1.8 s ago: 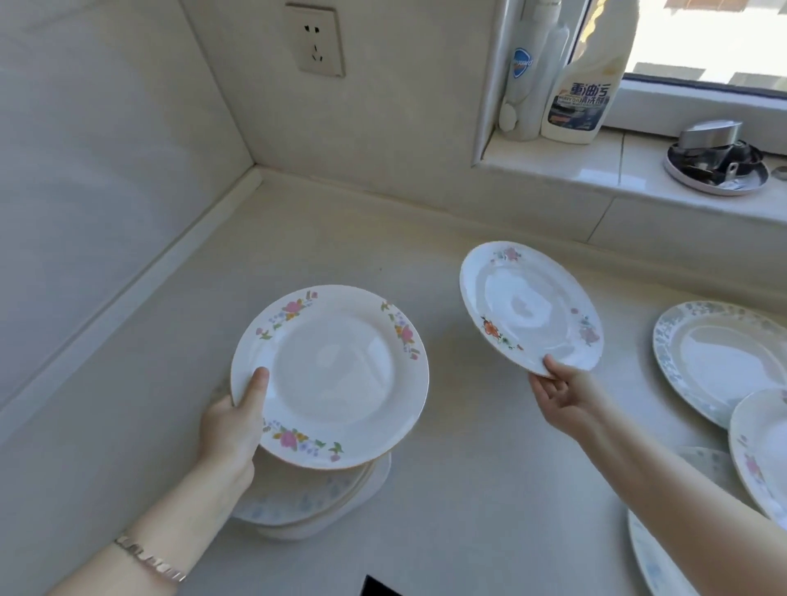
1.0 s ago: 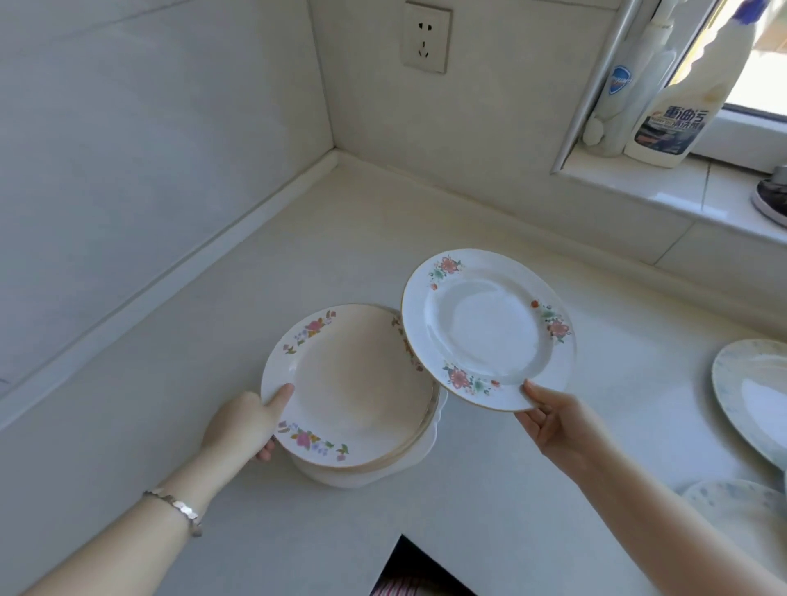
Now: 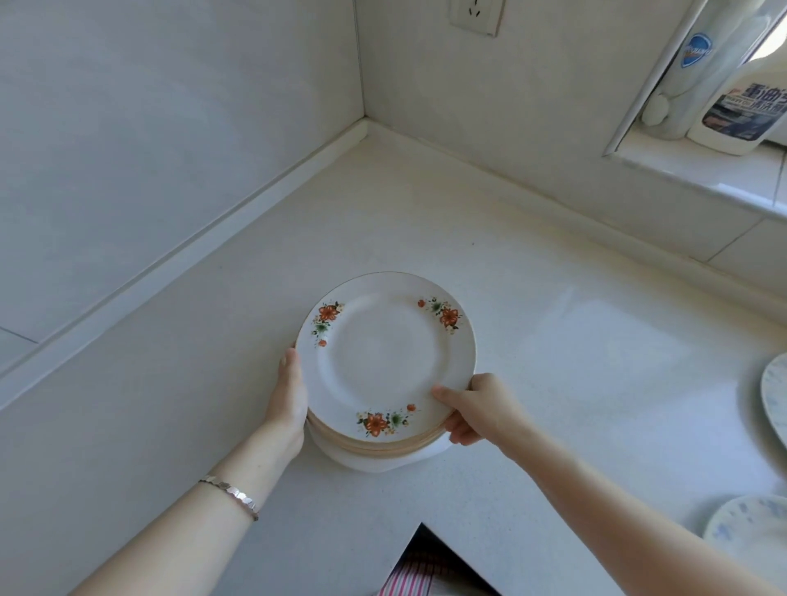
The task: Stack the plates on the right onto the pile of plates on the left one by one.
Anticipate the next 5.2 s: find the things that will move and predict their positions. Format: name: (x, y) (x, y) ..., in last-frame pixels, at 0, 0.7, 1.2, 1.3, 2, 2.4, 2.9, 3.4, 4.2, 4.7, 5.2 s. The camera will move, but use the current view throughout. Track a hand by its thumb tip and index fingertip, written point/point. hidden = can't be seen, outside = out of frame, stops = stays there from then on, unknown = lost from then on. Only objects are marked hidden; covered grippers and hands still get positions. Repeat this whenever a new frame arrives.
plate with blue floral rim: hidden hidden hidden hidden hidden outside outside outside outside outside (496, 367)
white plate with pink flowers: outside outside outside outside outside outside outside outside outside outside (720, 373)
left hand: (291, 345)/(297, 353) (293, 337)/(309, 335) (389, 260)/(372, 280) (389, 260)/(368, 286) (420, 262)/(409, 264) (645, 422)/(643, 436) outside outside (751, 419)/(734, 422) (700, 421)/(710, 449) (408, 330)/(425, 353)
right hand: (435, 391)/(441, 412) (445, 315)/(435, 309) (456, 375)/(423, 411) (455, 366)/(417, 395) (474, 357)/(467, 380) (734, 478)/(716, 479) outside outside outside outside (776, 443)/outside

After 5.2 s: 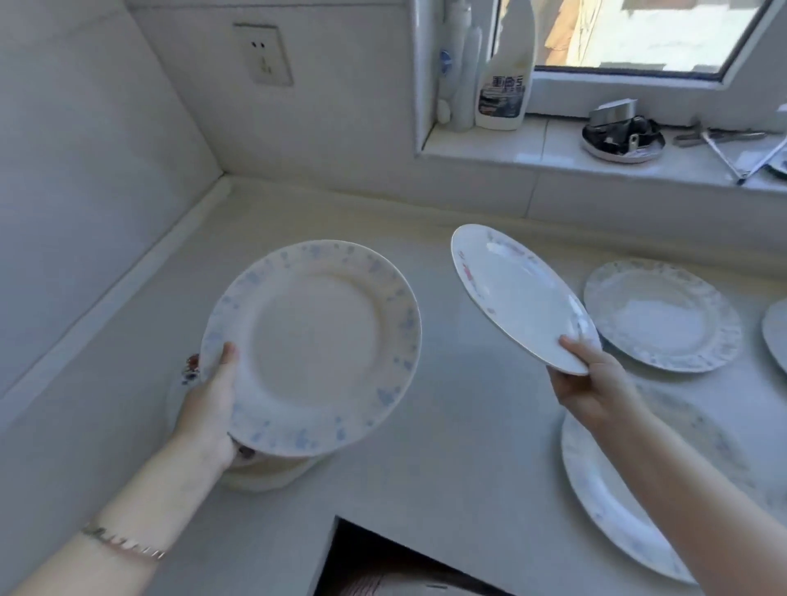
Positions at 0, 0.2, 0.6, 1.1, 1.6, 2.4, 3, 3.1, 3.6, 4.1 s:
plate with blue floral rim: (311, 348) (235, 365) (237, 381) (254, 381) (212, 407) hidden hidden hidden hidden hidden
white plate with pink flowers: (525, 299) (448, 294) (386, 302) (382, 314) (311, 357) (280, 385) (260, 377) stops
plate with blue floral rim: (658, 479) (658, 479) (658, 479) (658, 479) (658, 479) (658, 479) (658, 479) (658, 479) (658, 479) (622, 425)
left hand: (241, 342)/(263, 357) (168, 363)/(181, 375) (175, 375)/(183, 398) (194, 386)/(153, 402) (169, 386)/(169, 368) (165, 381)/(171, 363) (309, 338)/(325, 335) (399, 354)/(414, 358) (582, 436)/(565, 438) (540, 395)/(548, 408)
right hand: (552, 337)/(563, 317) (468, 328)/(477, 316) (400, 329)/(404, 318) (397, 331)/(396, 315) (331, 345)/(330, 331) (304, 346)/(327, 317) (405, 365)/(398, 374) (463, 368)/(457, 378) (711, 415)/(697, 415) (680, 341)/(682, 356)

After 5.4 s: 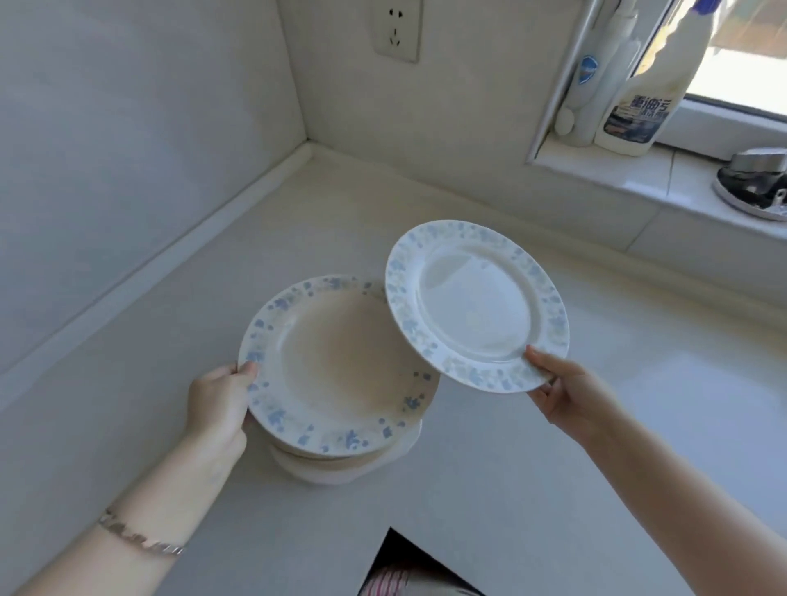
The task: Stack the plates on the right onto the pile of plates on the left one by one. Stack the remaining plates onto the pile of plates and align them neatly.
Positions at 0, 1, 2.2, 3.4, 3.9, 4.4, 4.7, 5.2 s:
plate with blue floral rim: (339, 365) (309, 375) hidden hidden hidden hidden hidden hidden
plate with blue-green leafy rim: (477, 306) (402, 329) (320, 357) (400, 353) stops
left hand: (254, 364)/(261, 369) (245, 342)/(252, 325) (266, 290)/(288, 289) (614, 419)/(609, 433) outside outside outside outside
right hand: (518, 351)/(512, 341) (457, 363)/(453, 357) (410, 334)/(407, 320) (692, 455)/(678, 452) outside outside outside outside

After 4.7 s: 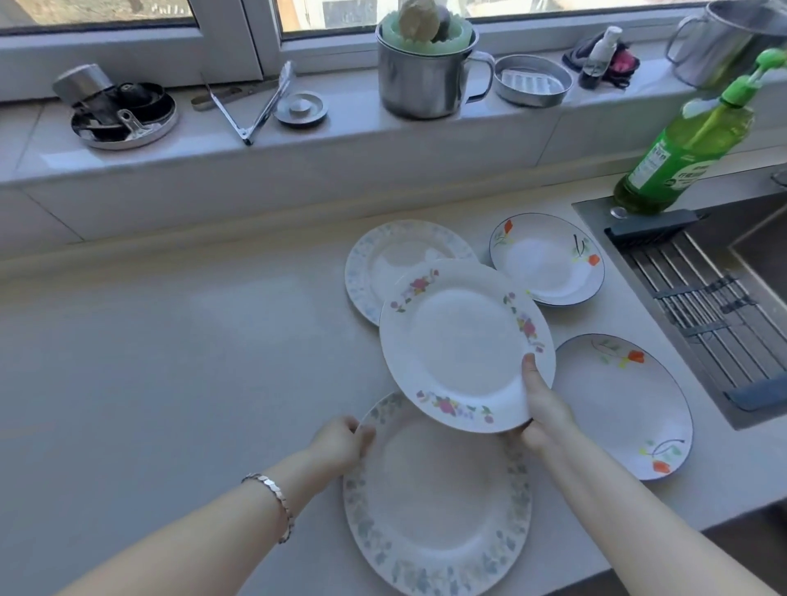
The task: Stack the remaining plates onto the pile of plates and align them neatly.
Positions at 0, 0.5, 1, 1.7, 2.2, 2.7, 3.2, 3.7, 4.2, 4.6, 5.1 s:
plate with blue-green leafy rim: (437, 494) (291, 485) outside outside outside outside hidden hidden hidden hidden hidden
white plate with pink flowers: (466, 345) (395, 309) outside outside outside outside outside outside outside outside outside
left hand: (370, 427)/(363, 443) (206, 417)/(204, 446) outside outside outside outside outside outside outside outside outside
right hand: (519, 348)/(509, 365) (461, 315)/(442, 323) (17, 396)/(41, 391) outside outside outside outside outside outside outside outside

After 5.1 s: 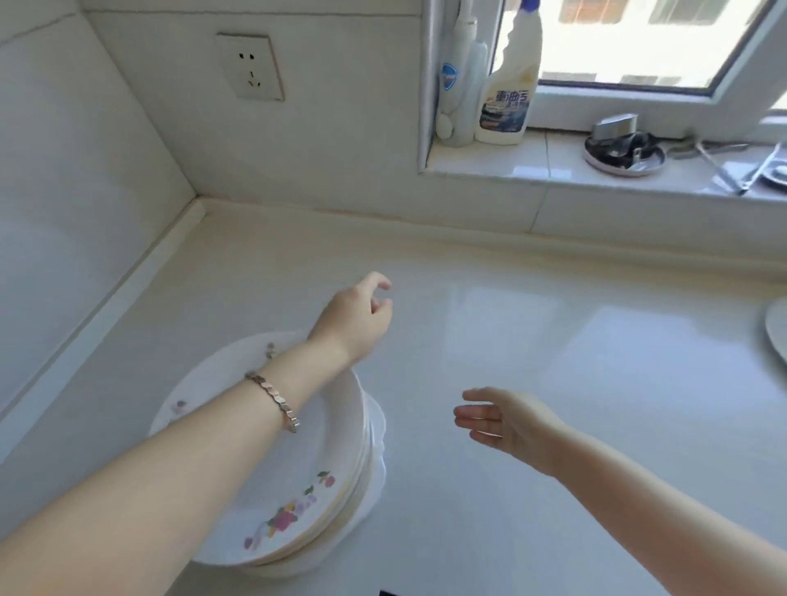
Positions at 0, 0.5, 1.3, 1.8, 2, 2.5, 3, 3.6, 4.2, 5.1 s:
plate with blue floral rim: (777, 329) (777, 329) outside outside (777, 432) (756, 445) (651, 384) (333, 368) (265, 419) (298, 487)
dark-rimmed tulip plate: hidden outside outside outside outside outside outside (544, 294) (417, 307) (294, 384)
left hand: (383, 302)/(392, 298) (724, 379)/(741, 393) outside outside outside outside (711, 324)/(705, 361) (221, 355)/(243, 374) (156, 426)/(163, 451) (164, 442)/(162, 411)
right hand: (469, 397)/(461, 403) outside outside outside outside outside outside (575, 338)/(576, 348) (458, 334)/(455, 344) (365, 347)/(361, 365)

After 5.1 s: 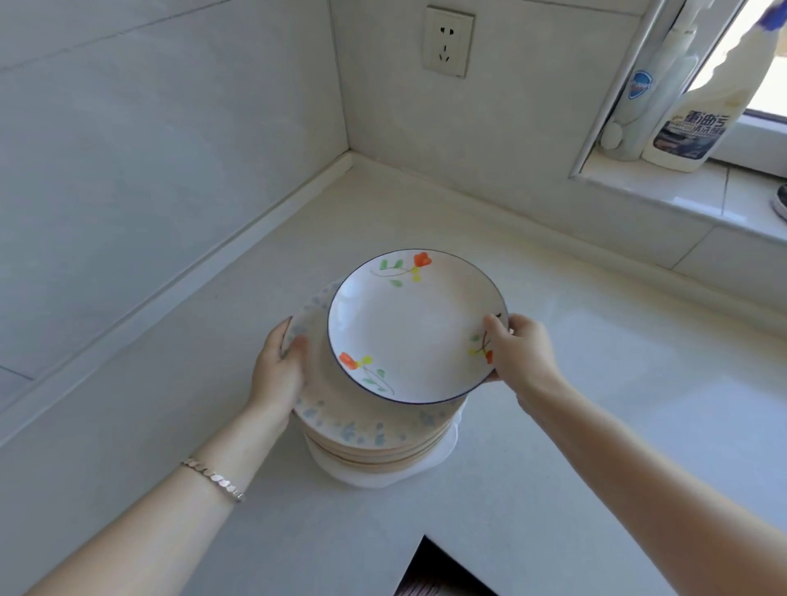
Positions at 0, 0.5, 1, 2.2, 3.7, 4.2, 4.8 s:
dark-rimmed tulip plate: (417, 326) (377, 340) (379, 343) hidden (403, 341) (403, 341) hidden
dark-rimmed tulip plate with black stems: outside outside outside outside (568, 350) (378, 330) (382, 338)
left hand: (301, 336)/(302, 312) (299, 331)/(304, 312) (294, 324)/(318, 325) outside (495, 295)/(487, 331) (301, 306)/(287, 345) (291, 310)/(280, 355)
right hand: (488, 316)/(477, 331) (456, 328)/(459, 313) (448, 342)/(440, 298) outside (669, 351)/(654, 331) (450, 309)/(444, 289) (454, 312)/(449, 293)

